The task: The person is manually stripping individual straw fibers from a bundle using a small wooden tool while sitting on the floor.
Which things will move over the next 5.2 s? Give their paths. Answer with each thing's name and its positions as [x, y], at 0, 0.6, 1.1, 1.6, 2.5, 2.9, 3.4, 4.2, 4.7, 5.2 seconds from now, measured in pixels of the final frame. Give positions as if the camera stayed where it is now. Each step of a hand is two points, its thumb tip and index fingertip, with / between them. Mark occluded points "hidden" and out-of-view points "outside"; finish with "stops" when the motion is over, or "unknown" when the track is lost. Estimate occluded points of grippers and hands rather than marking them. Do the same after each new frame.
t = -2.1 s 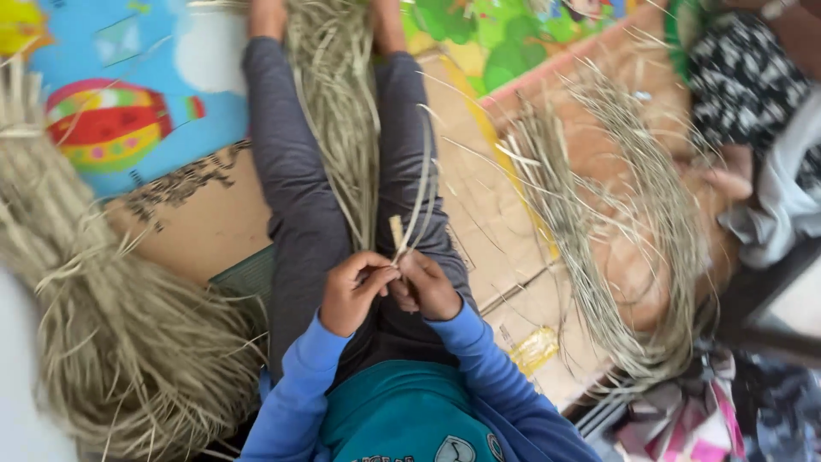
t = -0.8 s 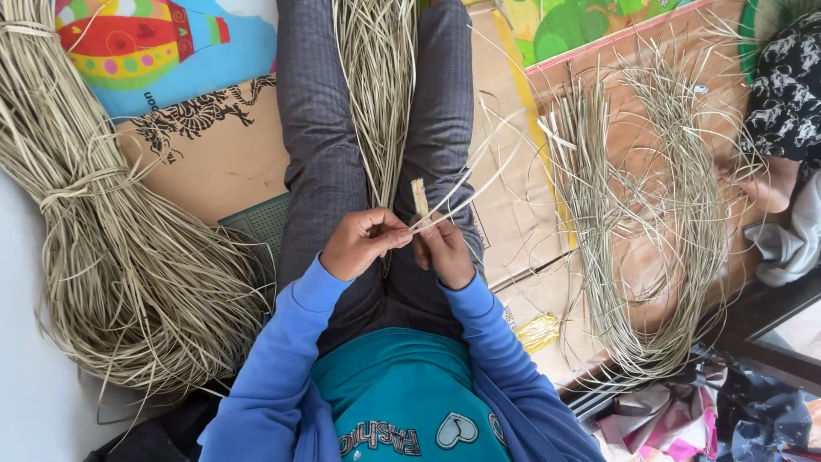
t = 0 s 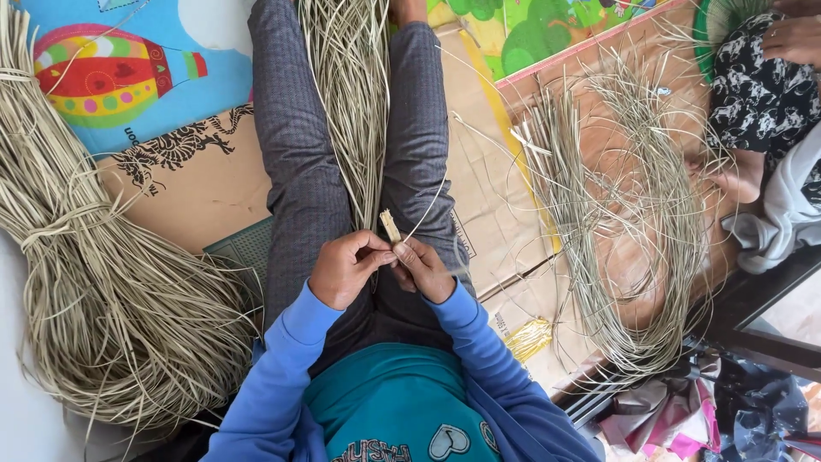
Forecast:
small flat wooden stripping tool: [396, 239] [414, 255] [434, 220] [401, 218] [410, 231] [414, 236] [407, 240] [398, 249] [507, 220] [399, 219]
thin pale straw strands: [421, 223] [401, 258] [412, 197] [421, 206] [499, 230] [494, 222] [477, 206] [407, 270] [385, 238] [415, 209]
left hand: [392, 254]/[389, 249] [339, 236]/[337, 236] [370, 222]/[361, 222] [396, 233]/[396, 233] [380, 234]/[382, 237] [396, 246]/[399, 251] [394, 242]/[395, 249] [378, 245]/[368, 243] [303, 215]/[296, 217] [382, 232]/[380, 235]
right hand: [401, 243]/[395, 265] [426, 249]/[427, 286] [428, 229]/[423, 233] [411, 221]/[402, 249] [577, 255]/[543, 268] [412, 236]/[403, 250] [412, 237]/[401, 255] [409, 248]/[410, 280] [510, 225]/[500, 251] [401, 227]/[389, 244]

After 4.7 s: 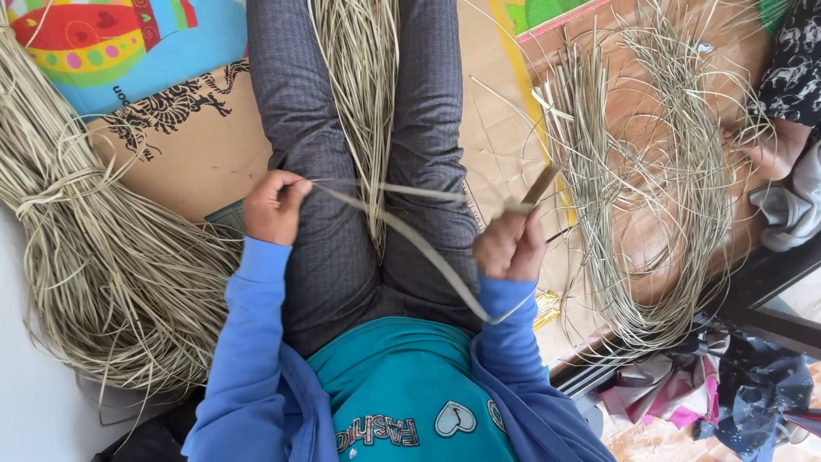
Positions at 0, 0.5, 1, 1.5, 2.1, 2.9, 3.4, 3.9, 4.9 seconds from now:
small flat wooden stripping tool: [530, 200] [414, 193] [437, 215] [546, 187] [439, 216] [533, 149] [407, 218] [488, 172] [481, 198]
thin pale straw strands: [398, 212] [432, 183] [414, 214] [368, 142] [400, 232] [421, 214] [442, 216] [337, 247] [430, 218]
left hand: [312, 183]/[305, 186] [395, 206]/[393, 210] [351, 195]/[343, 198] [304, 175]/[298, 180] [398, 227]/[396, 232] [317, 283]/[311, 271] [383, 266]/[378, 262] [179, 319]/[180, 308] [417, 221]/[410, 225]
right hand: [533, 206]/[519, 233] [416, 202]/[402, 219] [446, 217]/[445, 248] [554, 201]/[532, 211] [413, 217]/[401, 211] [528, 134]/[520, 162] [388, 210]/[405, 224] [477, 157]/[482, 181] [470, 184]/[455, 208]

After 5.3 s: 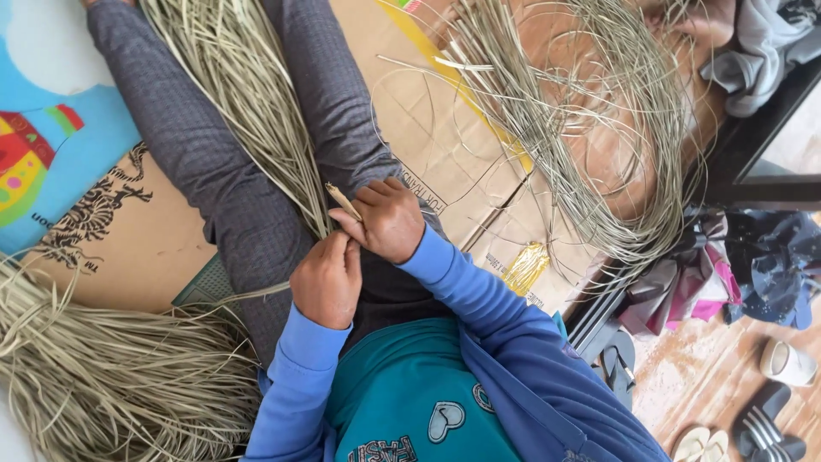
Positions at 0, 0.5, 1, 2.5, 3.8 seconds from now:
small flat wooden stripping tool: [351, 212] [403, 134] [457, 121] [341, 240] [376, 194]
thin pale straw strands: [276, 289] [380, 233] [365, 236] [329, 268] [352, 252]
left hand: [352, 237]/[348, 242] [353, 286]/[351, 297] [320, 286]/[316, 305] [331, 268]/[333, 291] [327, 300]/[324, 304]
right hand: [331, 212]/[362, 217] [397, 127]/[411, 147] [441, 105]/[442, 120] [317, 241]/[350, 266] [354, 189]/[378, 210]

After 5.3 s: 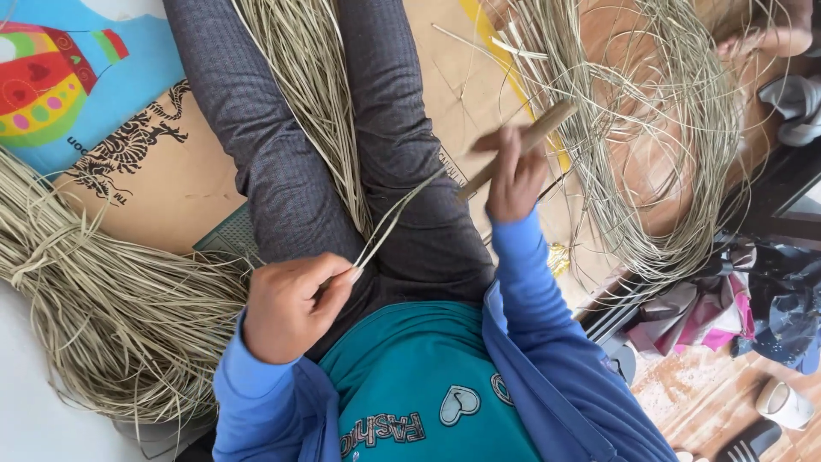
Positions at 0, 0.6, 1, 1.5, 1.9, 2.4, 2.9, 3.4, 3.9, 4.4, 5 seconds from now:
small flat wooden stripping tool: [516, 149] [429, 177] [497, 149] [417, 163] [501, 132] [451, 159] [434, 216] [474, 145] [422, 217] [404, 223] [414, 205]
thin pale straw strands: [391, 218] [382, 243] [380, 229] [389, 243] [392, 219] [381, 235] [383, 228] [378, 233] [373, 205] [369, 228] [376, 229]
left hand: [351, 270]/[349, 286] [342, 292]/[341, 297] [319, 294]/[314, 298] [359, 296]/[355, 300] [327, 303]/[321, 308] [324, 302]/[323, 301] [355, 263]/[353, 274] [320, 285]/[321, 300] [359, 234]/[363, 250] [349, 208]/[361, 208] [199, 111]/[175, 72]
right hand: [501, 135]/[469, 163] [408, 165]/[423, 194] [481, 135]/[475, 154] [397, 159]/[411, 168] [483, 117]/[479, 126] [431, 150]/[444, 166] [422, 197]/[405, 216] [457, 132]/[475, 160] [394, 223]/[383, 219] [369, 235]/[369, 237] [390, 216]/[386, 216]

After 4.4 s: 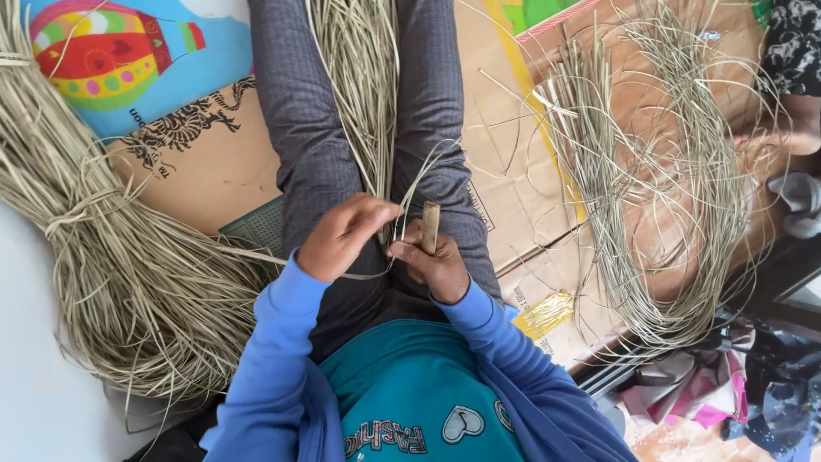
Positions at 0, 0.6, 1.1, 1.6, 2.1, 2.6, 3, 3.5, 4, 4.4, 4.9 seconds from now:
small flat wooden stripping tool: [430, 239] [440, 225] [431, 233] [423, 236] [430, 236] [448, 242] [448, 227] [442, 226] [436, 238] [436, 248] [440, 264]
thin pale straw strands: [398, 237] [405, 239] [403, 236] [399, 233] [404, 236] [417, 241] [418, 231] [412, 231] [409, 241] [409, 252] [411, 269]
left hand: [387, 214]/[395, 217] [277, 101]/[262, 64] [400, 226]/[399, 218] [389, 207]/[392, 204] [376, 169]/[377, 167] [327, 88]/[324, 84] [350, 149]/[364, 145] [386, 180]/[387, 177] [384, 173]/[386, 169] [377, 159]/[377, 156] [344, 115]/[347, 113]
right hand: [395, 244]/[394, 246] [415, 231]/[411, 230] [406, 229]/[404, 233] [400, 231]/[402, 230] [408, 233]/[407, 236] [425, 243]/[422, 246] [427, 229]/[421, 230] [421, 230]/[416, 232] [413, 242]/[410, 244] [414, 252]/[411, 252] [421, 270]/[418, 271]

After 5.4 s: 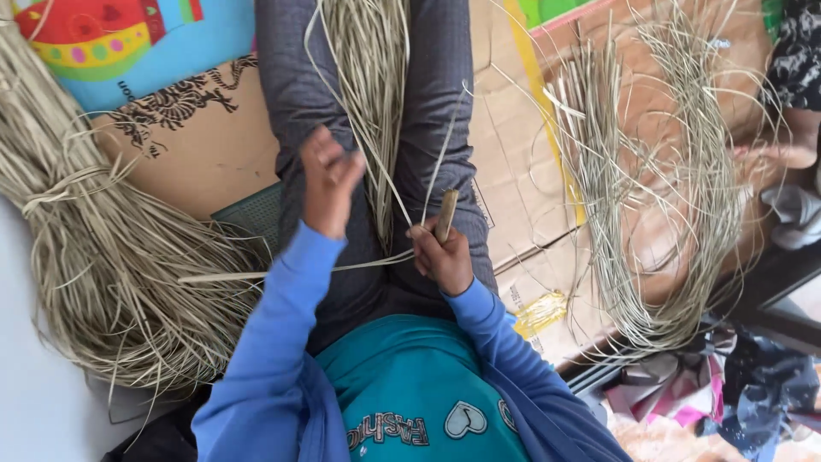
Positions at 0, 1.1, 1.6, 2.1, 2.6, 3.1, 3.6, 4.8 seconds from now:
small flat wooden stripping tool: [443, 225] [429, 241] [434, 233] [443, 234] [452, 237] [462, 237] [479, 227] [454, 238]
thin pale straw strands: [410, 237] [406, 245] [390, 244] [411, 243] [418, 238] [422, 236] [431, 245] [417, 250]
left hand: [361, 153]/[330, 138] [326, 155]/[334, 156] [67, 120]/[57, 148] [393, 212]/[389, 204] [416, 243]/[417, 241] [421, 238]/[415, 246] [426, 253]/[419, 262] [405, 243]/[395, 242]
right hand: [418, 230]/[414, 236] [406, 244]/[411, 245] [416, 245]/[416, 249] [418, 236]/[416, 241] [423, 230]/[415, 232] [431, 234]/[423, 231] [467, 212]/[463, 210] [423, 240]/[415, 247]

